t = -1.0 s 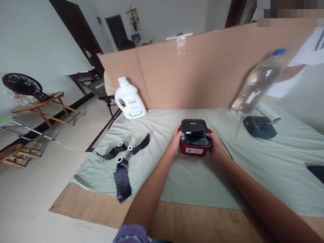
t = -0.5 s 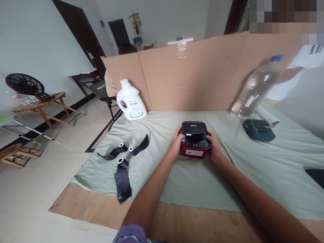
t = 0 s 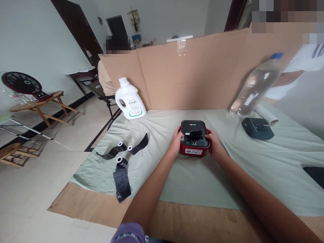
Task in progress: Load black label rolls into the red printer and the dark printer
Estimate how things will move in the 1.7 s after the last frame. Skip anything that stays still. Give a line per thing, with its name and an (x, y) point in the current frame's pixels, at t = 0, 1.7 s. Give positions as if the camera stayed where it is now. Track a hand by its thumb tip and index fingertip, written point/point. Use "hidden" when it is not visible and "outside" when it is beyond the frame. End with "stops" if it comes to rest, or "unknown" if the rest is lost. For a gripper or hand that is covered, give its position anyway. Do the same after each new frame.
red and black printer: (194, 138) (130, 123)
right hand: (205, 135)/(203, 129) (131, 131)/(133, 116)

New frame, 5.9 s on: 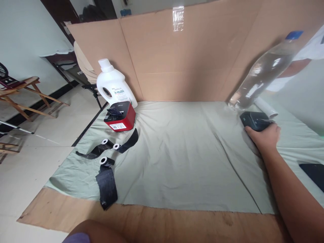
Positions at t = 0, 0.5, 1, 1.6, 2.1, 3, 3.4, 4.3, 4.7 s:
small dark printer: (256, 122) (211, 118) (184, 125) (183, 127) (184, 128) (184, 128) (183, 127) (184, 128) (183, 125)
right hand: (244, 128)/(266, 123) (204, 127)/(218, 122) (177, 131)/(191, 127) (176, 136)/(191, 126) (178, 136)/(192, 122) (178, 137)/(190, 122) unknown

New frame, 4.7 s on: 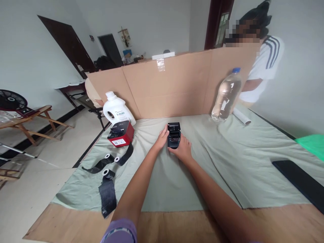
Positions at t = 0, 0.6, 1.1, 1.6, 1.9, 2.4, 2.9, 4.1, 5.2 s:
small dark printer: (174, 136) (174, 137) (175, 136) (173, 136) (173, 136) (173, 136) (173, 135) (166, 133) (166, 133)
black label roll with white core: (106, 160) (106, 160) (106, 160) (106, 160) (106, 160) (105, 161) (105, 155) (171, 134) (179, 136)
thin black label roll: (174, 134) (176, 134) (176, 135) (149, 146) (139, 158) (140, 157) (140, 157) (137, 157) (123, 166)
left hand: (168, 131)/(167, 125) (175, 135)/(178, 133) (172, 137)/(174, 135) (150, 147)/(145, 148) (139, 161)/(134, 163) (102, 162)/(98, 162) (108, 156)/(108, 151) (132, 162)/(135, 155) (177, 153)/(173, 141)
right hand: (170, 147)/(180, 134) (170, 147)/(180, 134) (169, 147)/(180, 134) (169, 147)/(179, 133) (168, 147)/(179, 133) (168, 147)/(179, 133) (168, 147)/(179, 133) (176, 132)/(173, 129) (181, 131)/(178, 130)

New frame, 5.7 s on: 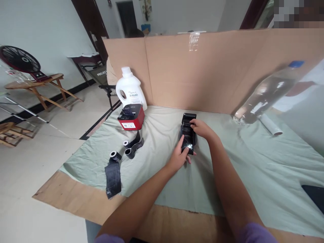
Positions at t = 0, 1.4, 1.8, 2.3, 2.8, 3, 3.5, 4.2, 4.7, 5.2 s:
small dark printer: (187, 130) (188, 133) (187, 138) (186, 137) (187, 138) (187, 137) (187, 137) (187, 136) (190, 136) (191, 136)
left hand: (191, 146)/(182, 136) (192, 149)/(193, 142) (192, 150)/(196, 146) (192, 151)/(196, 146) (191, 151)/(197, 146) (192, 151)/(196, 146) (192, 151)/(196, 147) (192, 151)/(196, 147) (186, 146)/(177, 130) (186, 134)/(185, 129)
right hand: (192, 125)/(188, 123) (188, 128)/(193, 116) (189, 127)/(189, 124) (189, 130)/(190, 124) (188, 131)/(190, 125) (188, 131)/(190, 125) (189, 131)/(190, 125) (184, 130)/(188, 124) (196, 137)/(192, 124) (189, 140)/(189, 130)

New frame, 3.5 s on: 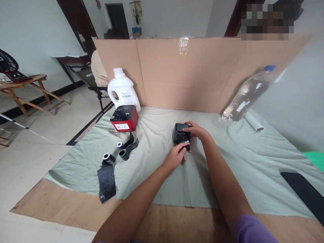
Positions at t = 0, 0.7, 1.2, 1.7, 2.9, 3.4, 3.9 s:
small dark printer: (181, 134) (181, 134) (183, 133) (183, 134) (259, 131) (262, 132) (250, 133)
left hand: (186, 148)/(190, 144) (187, 148)/(190, 144) (180, 144)/(172, 129) (180, 132)/(179, 128) (245, 132)/(238, 128) (246, 137)/(241, 131) (204, 142)/(201, 140)
right hand: (183, 130)/(184, 124) (178, 129)/(182, 124) (190, 135)/(186, 123) (183, 139)/(183, 129) unknown

